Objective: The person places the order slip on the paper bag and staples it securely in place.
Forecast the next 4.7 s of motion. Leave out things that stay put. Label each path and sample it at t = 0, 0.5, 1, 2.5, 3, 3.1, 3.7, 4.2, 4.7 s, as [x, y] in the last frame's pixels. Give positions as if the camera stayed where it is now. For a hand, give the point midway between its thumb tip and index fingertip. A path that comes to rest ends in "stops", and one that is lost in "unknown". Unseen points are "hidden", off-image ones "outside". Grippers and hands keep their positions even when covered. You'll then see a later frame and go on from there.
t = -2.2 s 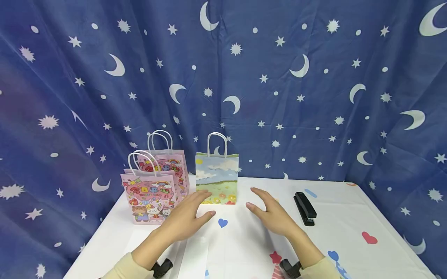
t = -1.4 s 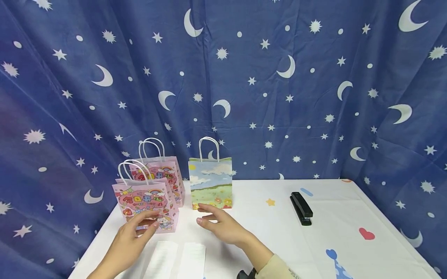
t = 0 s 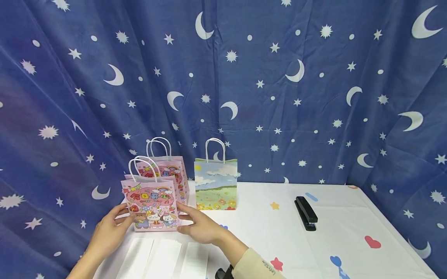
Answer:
pink cartoon paper bag: [151, 205] [158, 204] [172, 203] [232, 212] [240, 214] stops
left hand: [132, 209] [137, 206] [149, 206] [209, 213] [217, 215] [217, 215] [216, 214] [216, 199] [226, 192]
right hand: [175, 214] [184, 211] [199, 209] [256, 218] [264, 220] [265, 221] [266, 220] [262, 206] [257, 194]

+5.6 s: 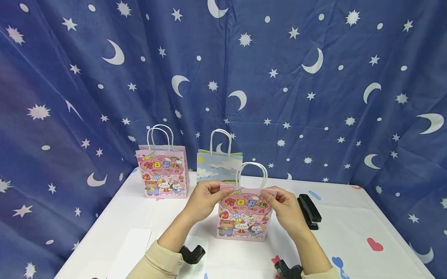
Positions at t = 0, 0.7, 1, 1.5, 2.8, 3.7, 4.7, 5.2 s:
white order slip: [193, 262] [193, 262] [193, 262] [193, 262] [193, 262] [200, 254] [216, 224] [225, 213]
left hand: [232, 192] [227, 192] [224, 192] [214, 206] [194, 245] [198, 240] [211, 207] [217, 197]

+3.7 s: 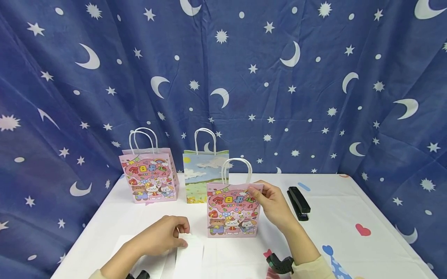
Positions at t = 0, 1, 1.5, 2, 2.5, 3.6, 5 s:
white order slip: [189, 255] [203, 223] [211, 212] [219, 209] [224, 207] [233, 205] [233, 204]
left hand: [187, 241] [198, 207] [204, 197] [209, 193] [218, 189] [228, 188] [226, 190]

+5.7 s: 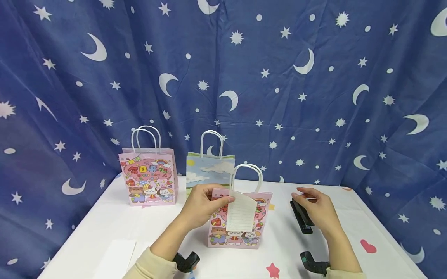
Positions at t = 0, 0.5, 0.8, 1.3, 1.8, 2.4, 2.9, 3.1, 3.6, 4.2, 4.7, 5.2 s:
white order slip: [241, 212] [241, 213] [241, 213] [241, 213] [242, 213] [241, 213] [242, 213] [242, 213] [243, 216] [248, 218] stops
black stapler: [302, 215] [302, 215] [303, 215] [298, 213] [297, 203] [298, 179] [302, 186] [293, 191] [270, 196] [264, 196] [260, 192] [256, 194]
right hand: [293, 190] [306, 201] [306, 205] [298, 209] [296, 197] [296, 182] [291, 189] [284, 195] [263, 199] [257, 198] [262, 189] [252, 200]

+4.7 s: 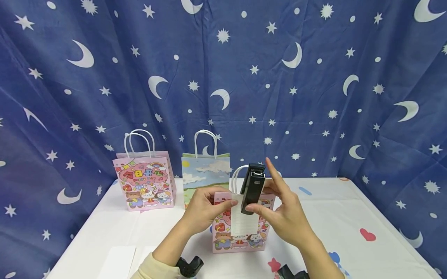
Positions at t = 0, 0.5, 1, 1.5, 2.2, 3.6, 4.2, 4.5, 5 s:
black stapler: [253, 188] [250, 191] [249, 191] [248, 191] [248, 191] [248, 189] [248, 190] [244, 192] [254, 190]
left hand: [235, 201] [235, 201] [234, 201] [242, 203] [244, 205] [245, 205] [240, 202] [237, 198] [235, 200]
right hand: [257, 186] [248, 197] [247, 197] [247, 198] [244, 197] [245, 196] [243, 199] [245, 195] [252, 191]

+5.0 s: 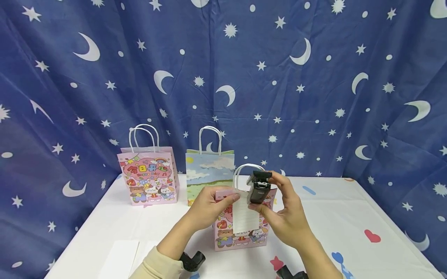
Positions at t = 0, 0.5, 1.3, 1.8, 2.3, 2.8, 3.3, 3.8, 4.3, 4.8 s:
black stapler: [259, 188] [282, 184] [301, 164] [306, 170] [303, 183] [301, 196] [301, 206] [301, 210] stops
left hand: [239, 198] [238, 196] [237, 194] [237, 194] [237, 193] [237, 194] [237, 193] [237, 194] [237, 197] [234, 209]
right hand: [257, 190] [275, 186] [303, 164] [306, 168] [303, 179] [301, 191] [302, 198] [301, 201] [300, 196] [271, 197]

